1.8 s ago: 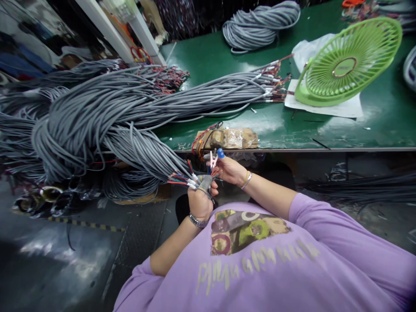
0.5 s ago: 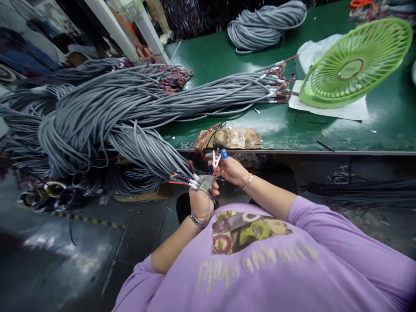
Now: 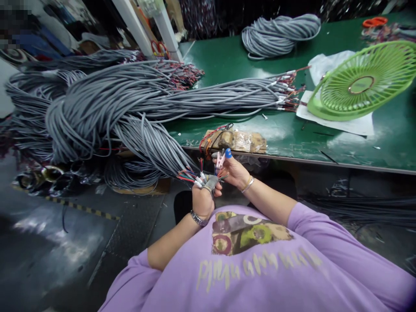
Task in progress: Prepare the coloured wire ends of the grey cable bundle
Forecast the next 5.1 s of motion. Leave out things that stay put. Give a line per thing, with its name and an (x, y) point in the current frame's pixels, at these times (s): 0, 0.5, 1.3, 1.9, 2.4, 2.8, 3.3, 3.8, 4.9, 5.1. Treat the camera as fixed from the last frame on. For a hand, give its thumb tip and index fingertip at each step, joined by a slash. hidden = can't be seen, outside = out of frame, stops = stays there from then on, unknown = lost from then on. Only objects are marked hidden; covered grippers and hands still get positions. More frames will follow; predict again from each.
left hand: (216, 176)/(216, 183) (217, 187)/(216, 191) (219, 186)/(219, 191) (215, 185)/(215, 191) (214, 185)/(214, 191) (215, 185)/(215, 192) (213, 185)/(215, 192) (215, 185)/(216, 192) (219, 175)/(216, 180) (219, 175)/(216, 180)
right hand: (225, 146)/(217, 158) (221, 174)/(223, 179) (226, 184)/(223, 181) (215, 183)/(221, 182) (217, 180)/(218, 181) (211, 183)/(217, 182) (212, 180)/(216, 180) (211, 181)/(218, 182) (222, 147)/(215, 160) (223, 147)/(216, 160)

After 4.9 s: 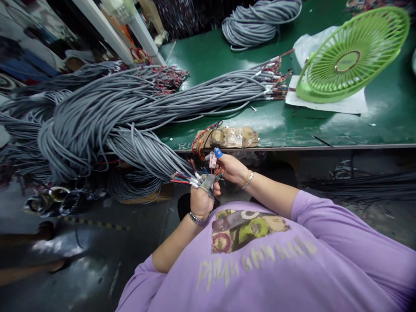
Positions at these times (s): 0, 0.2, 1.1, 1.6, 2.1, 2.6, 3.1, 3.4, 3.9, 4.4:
left hand: (214, 175)/(212, 180) (214, 175)/(213, 180) (210, 179)/(210, 185) (210, 173)/(210, 180) (212, 180)/(213, 187) (223, 190)/(221, 197) (222, 188)/(223, 196) (212, 184)/(214, 190) (215, 186)/(217, 193) (217, 187)/(218, 192)
right hand: (214, 146)/(209, 160) (214, 146)/(209, 160) (213, 153)/(211, 161) (215, 146)/(209, 156) (214, 159)/(215, 172) (211, 183)/(216, 182) (215, 183)/(220, 181) (215, 176)/(219, 178) (216, 183)/(218, 183) (209, 184)/(215, 183)

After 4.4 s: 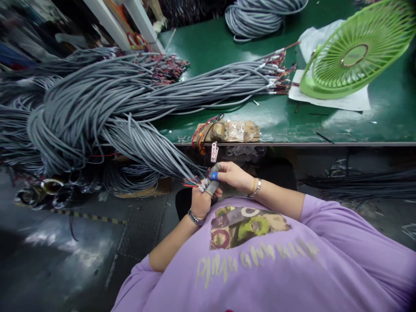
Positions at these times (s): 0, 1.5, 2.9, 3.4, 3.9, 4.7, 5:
left hand: (217, 181)/(217, 187) (219, 182)/(219, 187) (214, 168)/(216, 173) (215, 168)/(215, 172) (216, 171)/(217, 178) (214, 168)/(214, 173) (213, 168)/(213, 174)
right hand: (209, 177)/(215, 177) (215, 171)/(220, 170) (216, 141)/(209, 152) (215, 140)/(210, 152) (216, 141)/(209, 153) stops

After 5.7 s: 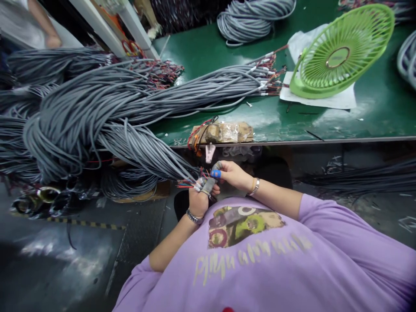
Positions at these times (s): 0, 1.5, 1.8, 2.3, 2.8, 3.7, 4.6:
left hand: (213, 179)/(213, 186) (206, 178)/(207, 184) (205, 178)/(205, 183) (205, 178)/(205, 182) (201, 175)/(199, 179) (206, 167)/(205, 173) (202, 170)/(202, 176)
right hand: (209, 175)/(215, 175) (206, 176)/(210, 176) (208, 177)/(214, 178) (205, 174)/(210, 175) (215, 155)/(216, 164) (211, 138)/(204, 154) (211, 149)/(208, 160)

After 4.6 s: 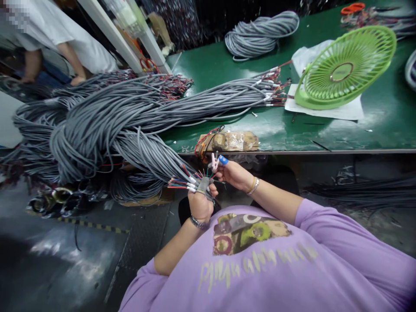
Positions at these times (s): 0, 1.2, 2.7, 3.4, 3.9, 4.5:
right hand: (218, 157)/(214, 168) (219, 169)/(219, 177) (218, 153)/(216, 163) (220, 147)/(212, 161) (217, 153)/(212, 162) (216, 152)/(212, 159)

